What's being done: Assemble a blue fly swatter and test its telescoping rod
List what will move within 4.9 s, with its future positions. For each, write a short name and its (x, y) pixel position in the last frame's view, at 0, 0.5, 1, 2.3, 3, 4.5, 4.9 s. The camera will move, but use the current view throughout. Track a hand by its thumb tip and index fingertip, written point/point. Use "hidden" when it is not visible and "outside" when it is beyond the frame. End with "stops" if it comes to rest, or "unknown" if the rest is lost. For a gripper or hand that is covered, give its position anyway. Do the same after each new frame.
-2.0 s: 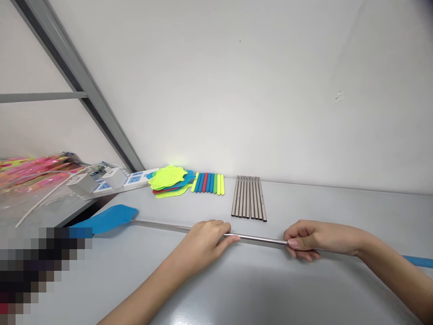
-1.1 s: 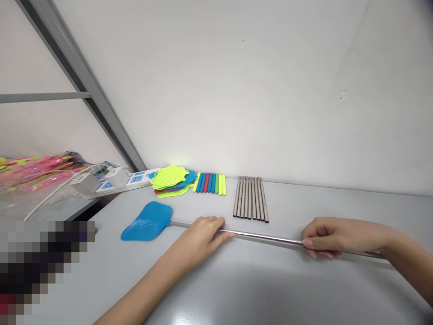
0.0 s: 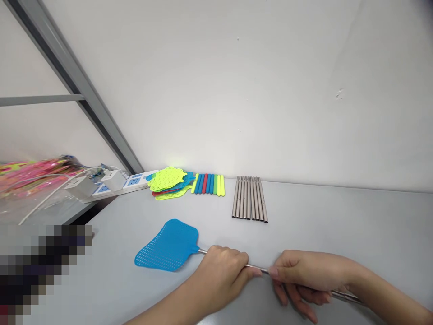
blue fly swatter with telescoping metal rod: (260, 268) (262, 253) (263, 254) (263, 259) (263, 260) (268, 258) (267, 255)
left hand: (258, 269)/(240, 277) (242, 248)/(225, 257) (241, 248)/(225, 259) (248, 257)/(232, 268) (250, 257)/(235, 269) (253, 259)/(234, 269) (245, 252)/(233, 260)
right hand: (268, 267)/(288, 304) (282, 257)/(288, 282) (280, 259)/(287, 279) (274, 262)/(291, 283) (271, 261)/(288, 282) (284, 269)/(293, 279) (284, 266)/(298, 281)

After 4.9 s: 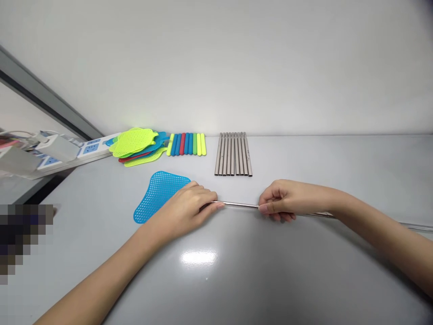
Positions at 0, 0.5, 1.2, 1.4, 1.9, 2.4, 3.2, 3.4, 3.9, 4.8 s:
left hand: (224, 206)/(213, 214) (222, 206)/(209, 217) (222, 207)/(208, 217) (223, 206)/(209, 216) (223, 205)/(210, 216) (223, 205)/(210, 215) (223, 206)/(211, 215) (223, 206)/(211, 215) (223, 206)/(211, 215) (231, 214)/(216, 223)
right hand: (263, 211)/(274, 222) (256, 207)/(269, 218) (255, 207)/(267, 217) (255, 206)/(266, 216) (256, 204)/(266, 215) (256, 206)/(265, 217) (257, 207)/(267, 218) (257, 206)/(267, 217) (256, 207)/(268, 218) (255, 214)/(271, 225)

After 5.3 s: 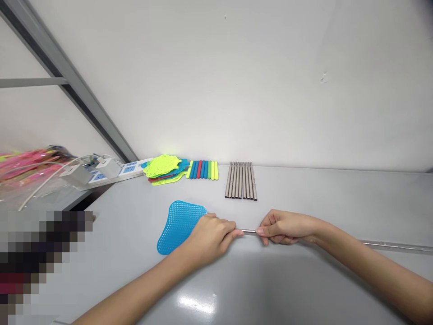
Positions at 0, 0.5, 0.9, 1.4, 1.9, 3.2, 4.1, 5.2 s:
blue fly swatter with telescoping metal rod: (252, 232) (250, 228) (250, 229) (250, 228) (253, 218) (254, 218) (252, 224) (254, 226)
left hand: (243, 229)/(229, 239) (240, 228)/(227, 238) (240, 227)/(226, 238) (238, 230)/(226, 236) (226, 208)/(228, 195) (215, 204)/(211, 194) (221, 210)/(213, 201) (229, 218)/(216, 203)
right hand: (258, 232)/(268, 245) (257, 228)/(262, 244) (257, 228)/(262, 246) (264, 234)/(272, 239) (266, 222)/(273, 232) (267, 219)/(274, 232) (262, 228)/(272, 239) (262, 228)/(271, 239)

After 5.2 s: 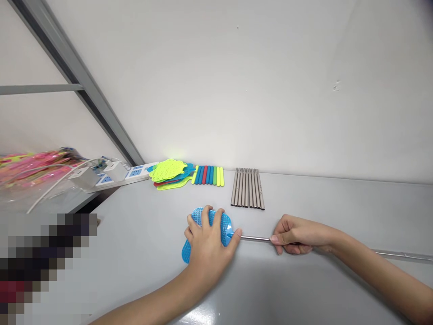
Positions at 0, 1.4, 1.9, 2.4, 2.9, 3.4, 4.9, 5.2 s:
blue fly swatter with telescoping metal rod: (262, 239) (264, 240) (263, 237) (263, 237) (263, 231) (263, 230) (262, 244) (262, 235)
left hand: (236, 229)/(222, 212) (243, 235)/(230, 212) (240, 234)/(230, 208) (239, 233)/(229, 210) (238, 229)/(227, 210) (238, 230)/(241, 233) (246, 244)/(240, 252) (242, 236)/(236, 244)
right hand: (271, 242)/(282, 255) (272, 243)/(278, 256) (273, 240)/(274, 254) (277, 250)/(275, 256) (280, 236)/(285, 243) (279, 235)/(280, 242) (272, 242)/(283, 261) (281, 241)/(287, 249)

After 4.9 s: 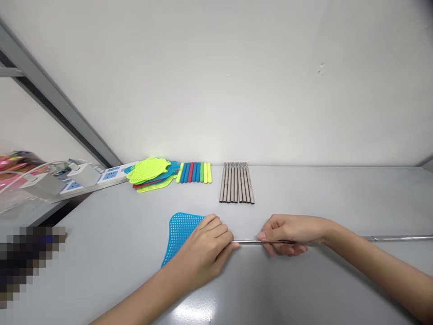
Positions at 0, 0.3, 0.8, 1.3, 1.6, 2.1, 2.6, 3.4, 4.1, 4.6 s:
blue fly swatter with telescoping metal rod: (252, 242) (251, 233) (247, 219) (248, 223) (248, 226) (248, 233) (250, 244) (251, 248) (247, 230) (252, 229)
left hand: (235, 244)/(228, 253) (230, 236)/(225, 245) (222, 226)/(218, 234) (222, 228)/(216, 238) (222, 231)/(217, 242) (225, 236)/(218, 249) (229, 245)/(223, 260) (235, 249)/(227, 263) (227, 234)/(227, 236) (227, 234)/(227, 234)
right hand: (261, 239)/(274, 258) (271, 237)/(278, 244) (285, 214)/(294, 221) (281, 218)/(295, 230) (280, 222)/(291, 236) (274, 230)/(283, 246) (270, 242)/(277, 262) (262, 245)/(269, 265) (265, 239)/(267, 242) (271, 235)/(270, 242)

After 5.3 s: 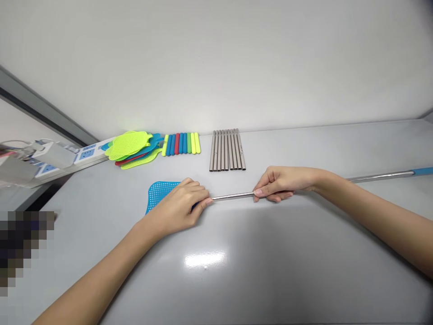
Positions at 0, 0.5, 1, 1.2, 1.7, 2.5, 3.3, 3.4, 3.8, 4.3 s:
blue fly swatter with telescoping metal rod: (240, 194) (238, 201) (240, 210) (242, 215) (241, 209) (243, 186) stops
left hand: (211, 202)/(203, 211) (218, 208)/(207, 219) (224, 215)/(213, 224) (228, 220)/(218, 229) (229, 214)/(221, 221) (199, 180)/(190, 162) (184, 168)/(188, 165) (188, 170)/(196, 170) (194, 176)/(203, 174) (198, 180)/(208, 177)
right hand: (259, 196)/(259, 205) (257, 205)/(277, 204) (255, 215)/(274, 217) (254, 222)/(271, 227) (252, 215)/(255, 224) (256, 191)/(254, 200) (256, 189)/(256, 199) (256, 188)/(256, 200) (255, 190)/(257, 201) (257, 193)/(257, 202)

